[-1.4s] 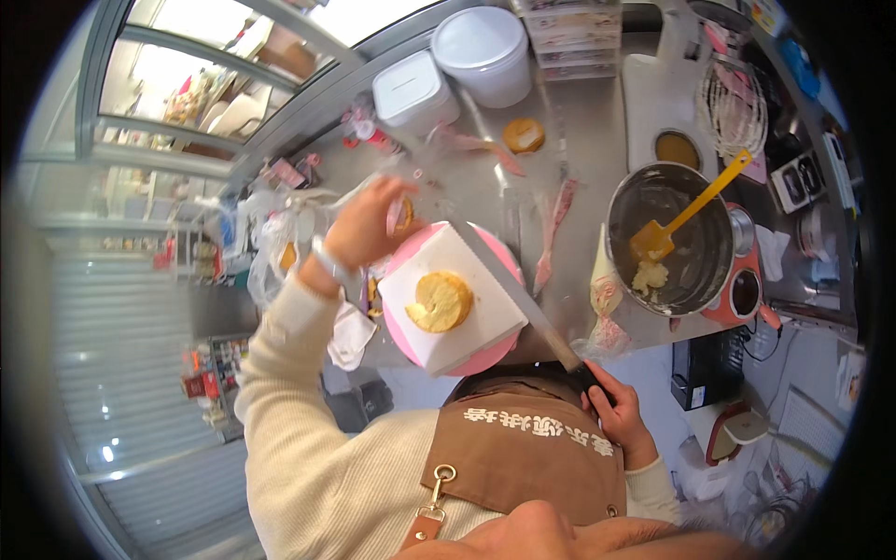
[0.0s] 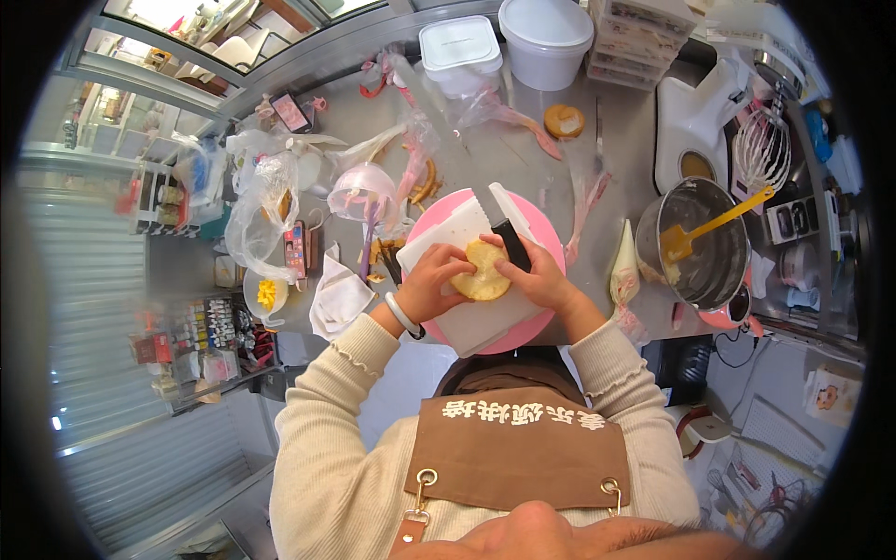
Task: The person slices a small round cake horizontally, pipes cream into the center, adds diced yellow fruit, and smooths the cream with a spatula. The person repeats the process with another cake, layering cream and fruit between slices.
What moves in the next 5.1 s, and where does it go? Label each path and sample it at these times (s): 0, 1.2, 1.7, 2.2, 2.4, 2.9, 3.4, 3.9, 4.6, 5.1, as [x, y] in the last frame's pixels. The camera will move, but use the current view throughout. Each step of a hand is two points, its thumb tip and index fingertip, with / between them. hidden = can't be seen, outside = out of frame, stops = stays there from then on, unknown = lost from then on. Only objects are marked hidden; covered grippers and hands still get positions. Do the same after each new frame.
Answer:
long serrated knife with black handle: [459, 154] [484, 151] [488, 149] [512, 153] [513, 170] [526, 289] [521, 312] [528, 329] [527, 335] [520, 336]
left hand: [467, 296]/[471, 268] [454, 289]/[484, 241] [455, 287]/[510, 271] [460, 286]/[500, 265] [461, 293]/[508, 267] [462, 288]/[506, 270] [469, 288]/[500, 255] [474, 283]/[491, 246] [464, 287]/[488, 246] [466, 281]/[478, 238]
right hand: [495, 264]/[489, 237] [500, 250]/[501, 239] [502, 247]/[503, 233] [510, 272]/[515, 260] [514, 275]/[521, 266] [558, 382]/[559, 359] [552, 395]/[555, 369] [560, 409]/[564, 382] [562, 416]/[562, 391] [558, 417]/[560, 393]

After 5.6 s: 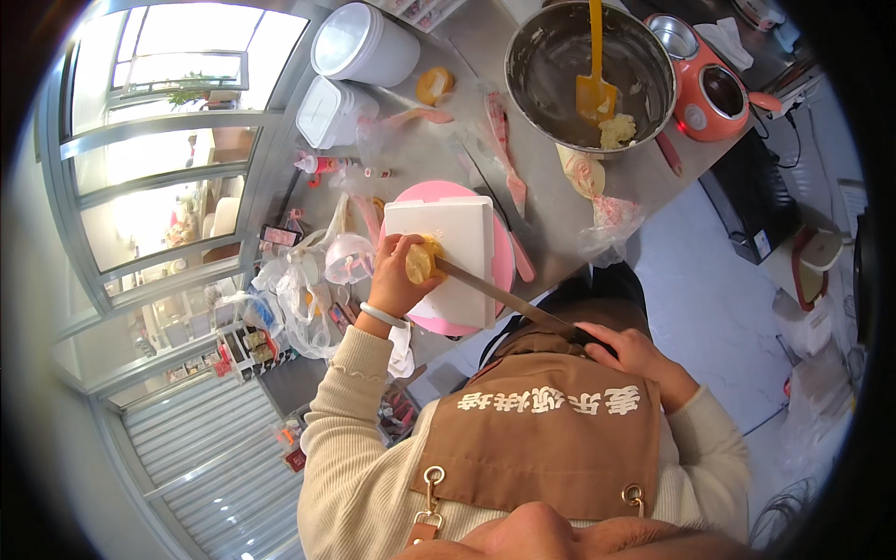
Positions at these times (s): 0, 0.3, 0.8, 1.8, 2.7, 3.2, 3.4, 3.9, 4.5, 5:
long serrated knife with black handle: [501, 295] [503, 301] [511, 303] [512, 305] [512, 308] [514, 312] [518, 311] [518, 310] [524, 319] [565, 200]
round sponge cake slice: hidden hidden hidden hidden [416, 268] [414, 265] [416, 268] [419, 269] [414, 264] [390, 262]
left hand: [437, 279]/[422, 241] [437, 280]/[417, 240] [427, 289]/[435, 254] [433, 292]/[428, 255] [437, 281]/[412, 250] [432, 273]/[404, 251] [439, 286]/[408, 253] [435, 290]/[413, 249] [430, 275]/[404, 251] [383, 265]/[385, 241]
right hand: [588, 350]/[579, 323] [595, 358]/[586, 328] [601, 355]/[590, 328] [603, 355]/[593, 330] [599, 360]/[589, 333] [600, 358]/[589, 333] [600, 354]/[589, 328] [600, 356]/[588, 330] [615, 358]/[602, 334] [615, 289]/[613, 267]

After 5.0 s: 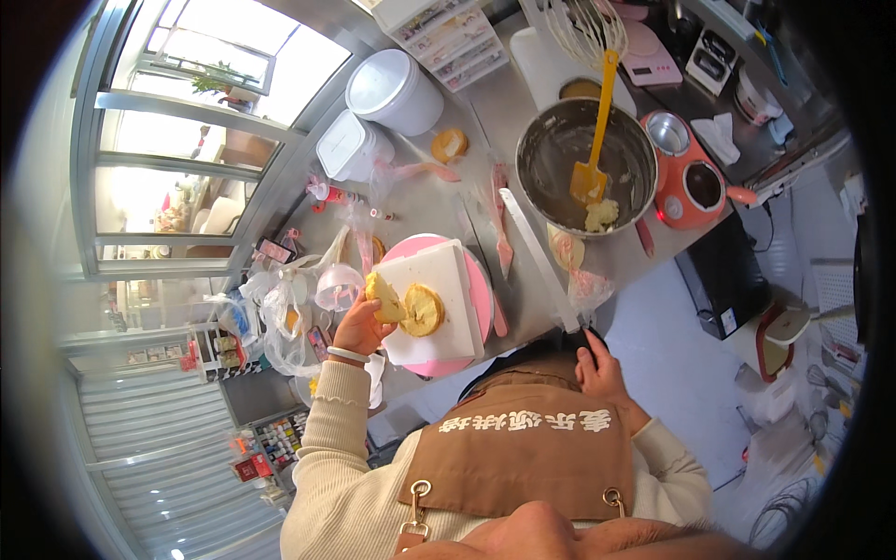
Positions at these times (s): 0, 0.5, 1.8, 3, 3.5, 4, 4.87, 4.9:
long serrated knife with black handle: [546, 269] [500, 218] stops
small round sponge cake: [421, 309] [421, 309] [429, 304] [434, 303] [432, 304] [436, 307] [372, 328] [370, 333]
round sponge cake slice: [384, 298] [448, 135] [500, 129] stops
left hand: [376, 300]/[380, 278] [448, 134]/[446, 127] [432, 333]/[412, 277] [429, 308]/[430, 279] [431, 314]/[424, 285] [430, 324]/[436, 279] [374, 348]/[376, 305] [369, 355]/[375, 312]
right hand: [578, 351]/[580, 332] [531, 355]/[548, 309] [462, 312]/[450, 277] [458, 325]/[440, 276] [450, 324]/[439, 281] [449, 325]/[437, 285] [611, 260]/[599, 249] [605, 258]/[593, 248]

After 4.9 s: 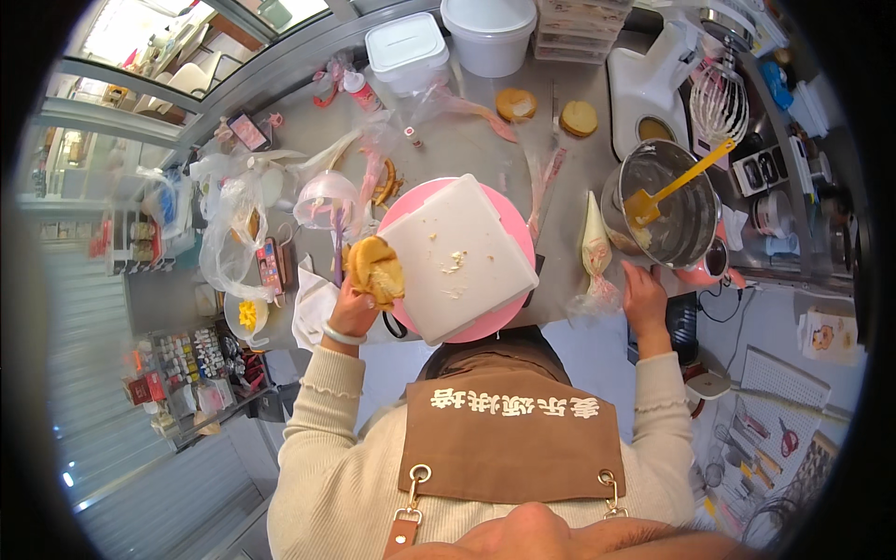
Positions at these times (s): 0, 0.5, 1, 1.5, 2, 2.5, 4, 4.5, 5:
small round sponge cake: [374, 272] [331, 342] [335, 361] [376, 298] [370, 268] [371, 265] [387, 270] [456, 259] [451, 259]
piping bag of pale cream: [596, 248] [596, 248] [596, 248] [596, 248] [591, 239] [655, 260] [603, 261] [635, 286] [633, 284]
left hand: [372, 300]/[380, 247] [311, 366]/[329, 329] [321, 384]/[331, 348] [352, 325]/[375, 278] [356, 284]/[369, 252] [355, 281]/[370, 248] [394, 299]/[377, 255] [454, 291]/[445, 237] [469, 299]/[459, 242]
right hand: [628, 278]/[622, 265] [454, 293]/[436, 285] [350, 317]/[353, 309] [631, 291]/[617, 271] [582, 267]/[571, 261] [748, 238]/[716, 276] [676, 237]/[639, 266] [642, 261]/[633, 289] [630, 261]/[625, 283]

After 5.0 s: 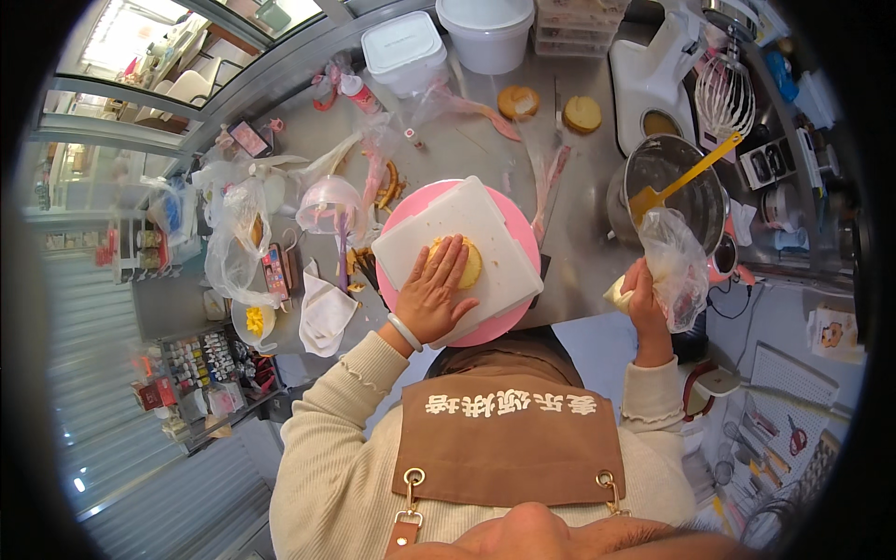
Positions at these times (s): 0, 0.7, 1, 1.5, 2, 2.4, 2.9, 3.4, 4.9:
piping bag of pale cream: [640, 286] [640, 290] [640, 293] [633, 303] [625, 311] [498, 278] [449, 325] [468, 281] [472, 264]
left hand: [474, 302]/[462, 245] [452, 300]/[451, 265] [440, 301]/[439, 259] [437, 285]/[444, 261] [439, 287]/[451, 267] [524, 308]/[530, 269] [471, 338]/[490, 311] [413, 330]/[440, 316] [373, 308]/[418, 304]
right hand: [637, 261]/[632, 283] [687, 261]/[661, 287] [685, 263]/[658, 291] [680, 271]/[655, 299] [673, 270]/[643, 301] [467, 283]/[444, 262] [478, 302]/[456, 279] [531, 239]/[499, 281] [524, 218]/[517, 274]

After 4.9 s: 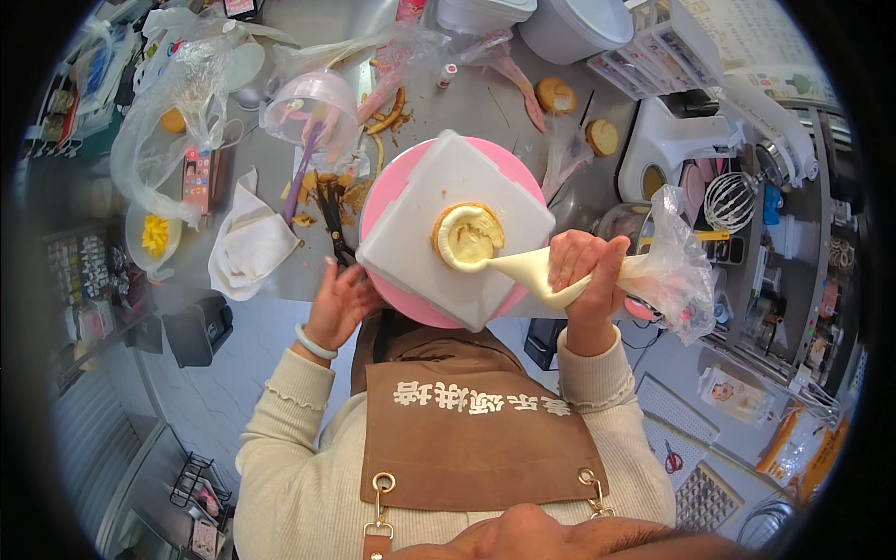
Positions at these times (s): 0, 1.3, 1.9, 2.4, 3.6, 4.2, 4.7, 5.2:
white square cake board: [458, 231] [457, 230] [459, 236] [456, 233] [490, 332] [490, 332] [454, 235] [454, 229]
pink cake turntable: [454, 232] [452, 231] [455, 234] [454, 233] [478, 338] [478, 338] [454, 233] [453, 231]
piping bag of pale cream: [567, 270] [573, 264] [574, 259] [577, 254] [610, 239] [594, 260] [531, 277] [551, 283]
left hand: [323, 254]/[376, 260] [311, 246]/[366, 247] [321, 248]/[375, 252] [321, 246]/[370, 246] [620, 300]/[643, 211] [401, 213]/[378, 166] [360, 268]/[392, 261] [339, 252]/[379, 247]
right hand: [627, 246]/[577, 287] [630, 230]/[589, 277] [627, 222]/[592, 272] [627, 217]/[593, 267] [539, 288]/[552, 224] [655, 235]/[603, 254] [587, 252]/[521, 288] [597, 255]/[548, 296]

